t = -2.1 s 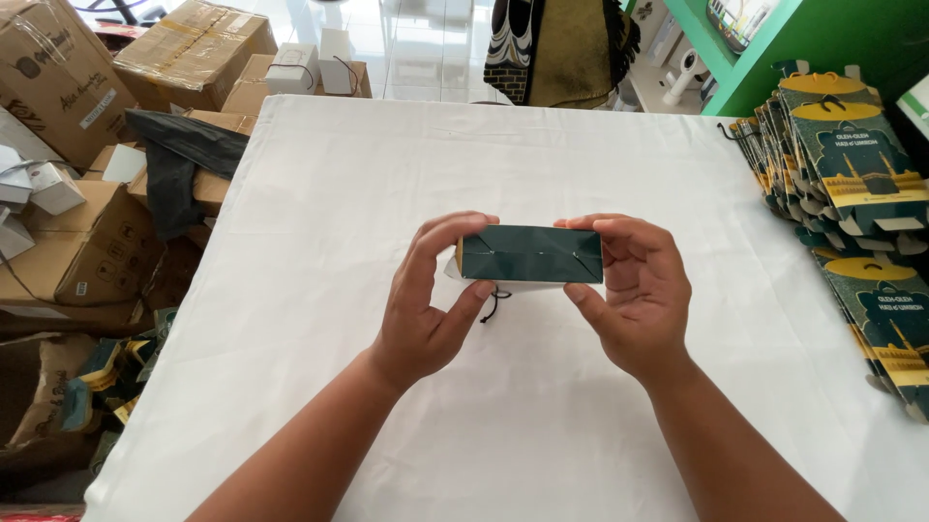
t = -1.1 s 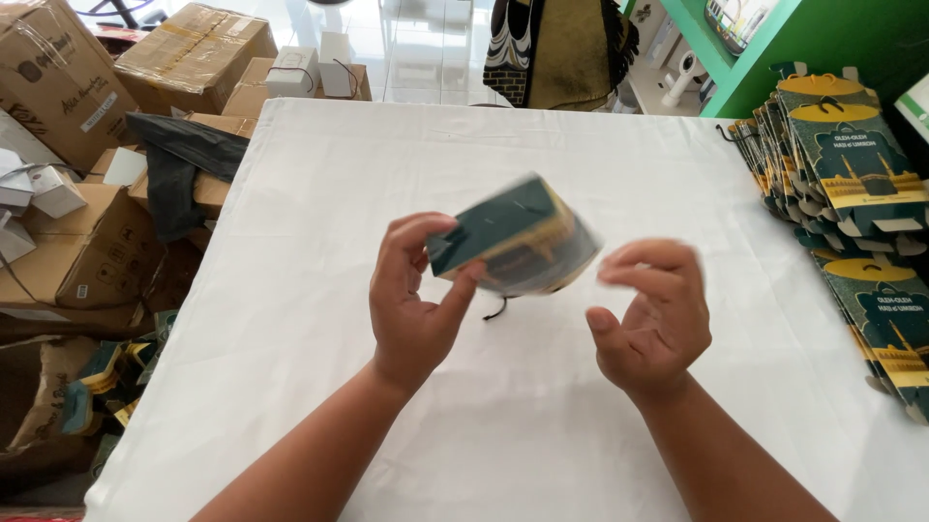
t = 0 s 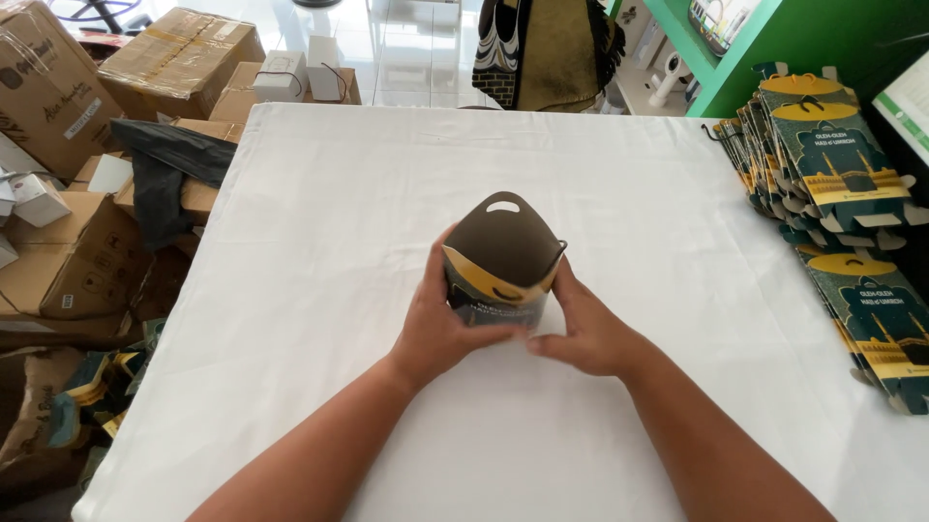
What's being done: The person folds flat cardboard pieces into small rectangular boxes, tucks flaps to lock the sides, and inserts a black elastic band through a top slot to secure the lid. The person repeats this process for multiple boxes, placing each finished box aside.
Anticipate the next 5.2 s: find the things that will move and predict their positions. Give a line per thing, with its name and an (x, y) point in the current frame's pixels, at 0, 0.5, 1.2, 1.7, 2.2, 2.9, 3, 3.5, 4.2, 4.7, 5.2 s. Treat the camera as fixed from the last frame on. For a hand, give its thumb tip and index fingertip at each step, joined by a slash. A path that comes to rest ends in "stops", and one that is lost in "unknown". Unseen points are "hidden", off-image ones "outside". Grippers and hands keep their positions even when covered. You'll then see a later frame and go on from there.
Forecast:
green and gold cardboard gift box: (502, 268) (508, 273) (505, 272) (509, 280) (513, 279) (514, 275) (516, 275) (515, 277) (498, 276) (518, 299) (521, 289)
left hand: (528, 332)/(462, 219) (526, 316)/(470, 237) (525, 322)/(469, 230) (497, 296)/(502, 261) (488, 290)/(495, 269) (494, 290)/(495, 285) (493, 288)/(481, 277) (488, 274)/(442, 243) (496, 290)/(488, 244) (502, 302)/(489, 277) (491, 287)/(494, 279)
right hand: (517, 347)/(527, 234) (622, 134)/(585, 197) (541, 279)/(541, 250) (538, 289)/(541, 249) (540, 297)/(535, 259) (534, 293)/(520, 285) (538, 285)/(537, 274) (545, 290)/(596, 262) (546, 317)/(587, 247) (563, 273)/(539, 268) (582, 276)/(544, 266)

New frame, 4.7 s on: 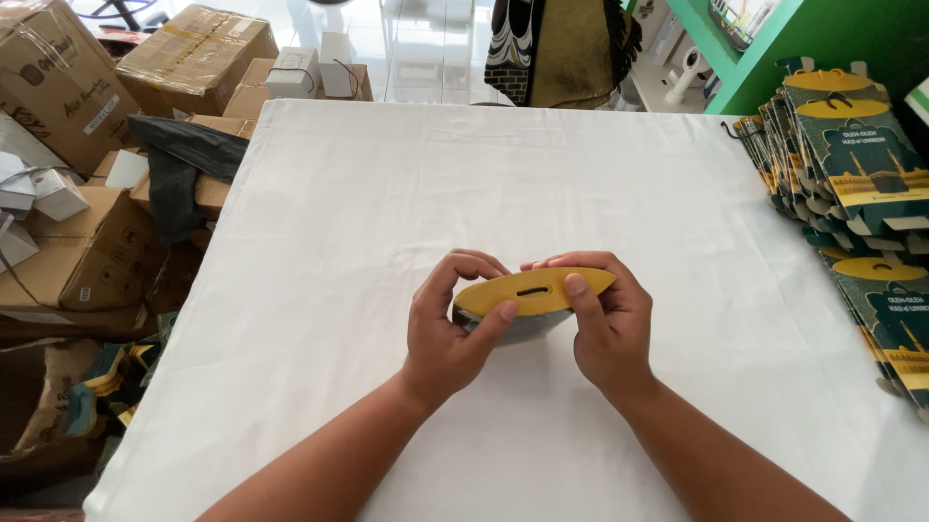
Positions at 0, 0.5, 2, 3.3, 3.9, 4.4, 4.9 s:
green and gold cardboard gift box: (528, 300) (531, 290) (511, 283) (505, 269) (530, 242) (525, 250) (378, 154)
left hand: (512, 303)/(498, 277) (501, 288)/(503, 279) (496, 300)/(489, 243) (485, 257)/(453, 207) (465, 266)/(505, 251) (474, 269)/(507, 265) (359, 210)/(343, 207)
right hand: (575, 274)/(550, 269) (594, 278)/(555, 267) (529, 257)/(533, 254) (542, 305)/(562, 236) (499, 332)/(515, 281) (508, 328)/(494, 300) (521, 322)/(526, 278)

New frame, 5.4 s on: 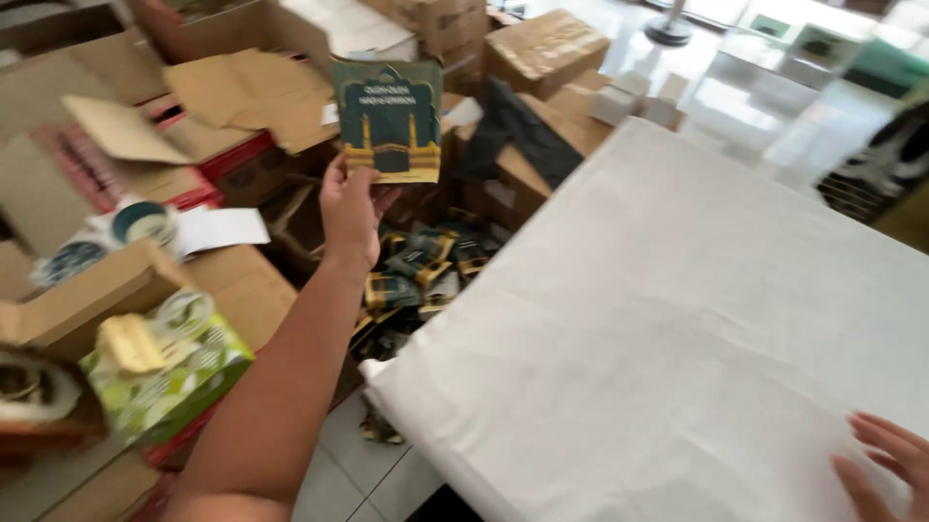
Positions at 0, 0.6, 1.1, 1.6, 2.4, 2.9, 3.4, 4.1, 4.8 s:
left hand: (377, 171)/(365, 155) (439, 194)/(418, 189) (804, 349)/(796, 315) (772, 383)/(771, 348) (807, 373)/(795, 336) (839, 351)/(831, 343) (830, 329)/(823, 323) (804, 334)/(819, 334) (844, 361)/(859, 349)
right hand: (840, 458)/(857, 420) (820, 451)/(834, 416) (906, 470)/(919, 455) outside outside outside/(883, 387) outside outside/(911, 388) (921, 420)/(886, 391)

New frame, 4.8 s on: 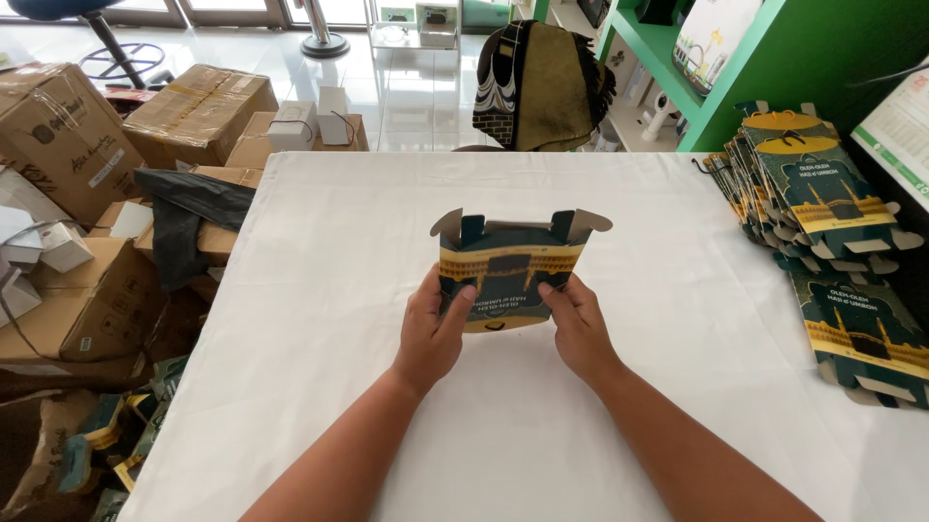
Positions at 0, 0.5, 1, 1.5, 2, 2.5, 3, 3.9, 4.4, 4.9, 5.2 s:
green and gold cardboard gift box: (508, 273) (498, 285) (490, 280) (519, 279) (517, 299) (513, 306) (506, 312) (514, 307) (520, 303) stops
left hand: (472, 285)/(480, 267) (528, 345)/(466, 240) (514, 320)/(448, 246) (533, 335)/(475, 255) (491, 318)/(497, 293) (486, 316)/(491, 309) (466, 310)/(476, 300) (550, 368)/(539, 319) (519, 344)/(524, 317) (514, 348)/(525, 330) (509, 345)/(520, 332)
right hand: (546, 284)/(524, 277) (509, 326)/(514, 258) (542, 302)/(564, 234) (517, 314)/(526, 271) (519, 319)/(519, 283) (533, 317)/(532, 313) (559, 335)/(570, 312) (547, 366)/(556, 313) (549, 344)/(544, 305) (549, 340)/(537, 307) (538, 340)/(531, 328)

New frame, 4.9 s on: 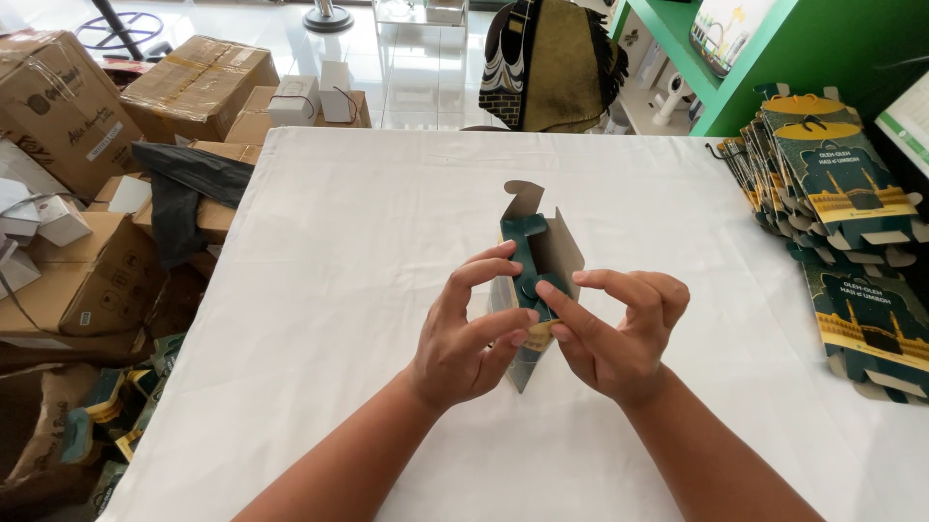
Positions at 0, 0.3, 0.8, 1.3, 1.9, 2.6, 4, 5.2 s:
green and gold cardboard gift box: (534, 289) (534, 288) (533, 287) (519, 277) (532, 293) (531, 289) (538, 267) (548, 284)
left hand: (521, 334)/(534, 316) (516, 332)/(528, 319) (518, 332)/(519, 291) (470, 278)/(471, 242) (545, 352)/(545, 328) (526, 337)/(533, 316) (525, 304)/(500, 279) (518, 308)/(516, 291)
right hand: (558, 328)/(546, 293) (546, 327)/(539, 314) (529, 342)/(561, 308) (578, 272)/(572, 259) (554, 328)/(547, 317) (549, 326)/(545, 311) (517, 352)/(515, 297) (545, 282)/(553, 292)

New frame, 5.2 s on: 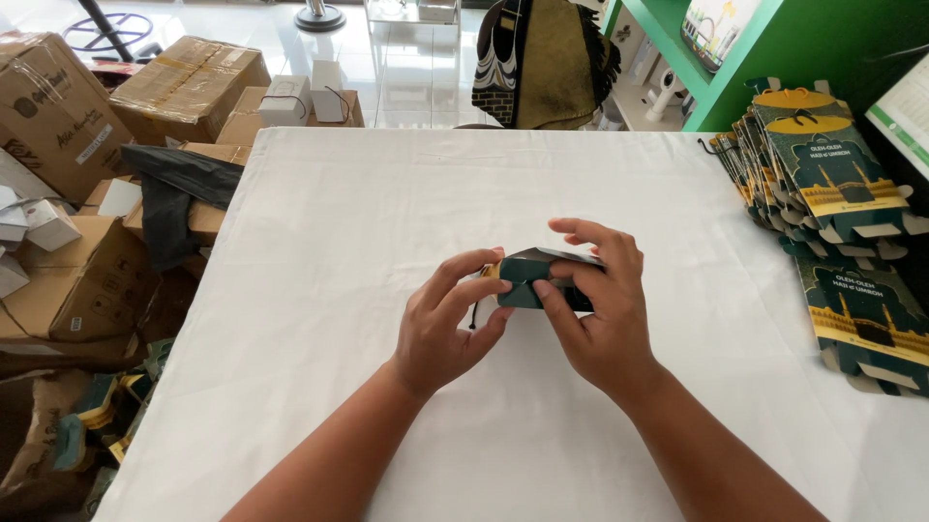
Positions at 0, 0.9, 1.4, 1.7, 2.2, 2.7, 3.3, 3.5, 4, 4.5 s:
green and gold cardboard gift box: (539, 281) (537, 275) (511, 259) (508, 265) (515, 266) (510, 273) (499, 272) (497, 272) (500, 272) (509, 261)
left hand: (509, 306)/(507, 289) (505, 299)/(514, 272) (502, 289)/(490, 249) (514, 288)/(506, 270) (513, 291)/(512, 294) (513, 295)/(509, 289) (509, 285)/(507, 281) (508, 286)/(504, 277) (510, 286)/(501, 289) (502, 295)/(485, 238)
right hand: (535, 280)/(544, 289) (535, 295)/(535, 263) (558, 268)/(560, 245) (541, 282)/(543, 249) (540, 281)/(553, 268) (534, 285)/(545, 271) (525, 301)/(533, 272) (524, 300)/(532, 275) (527, 299)/(529, 276) (548, 282)/(558, 247)

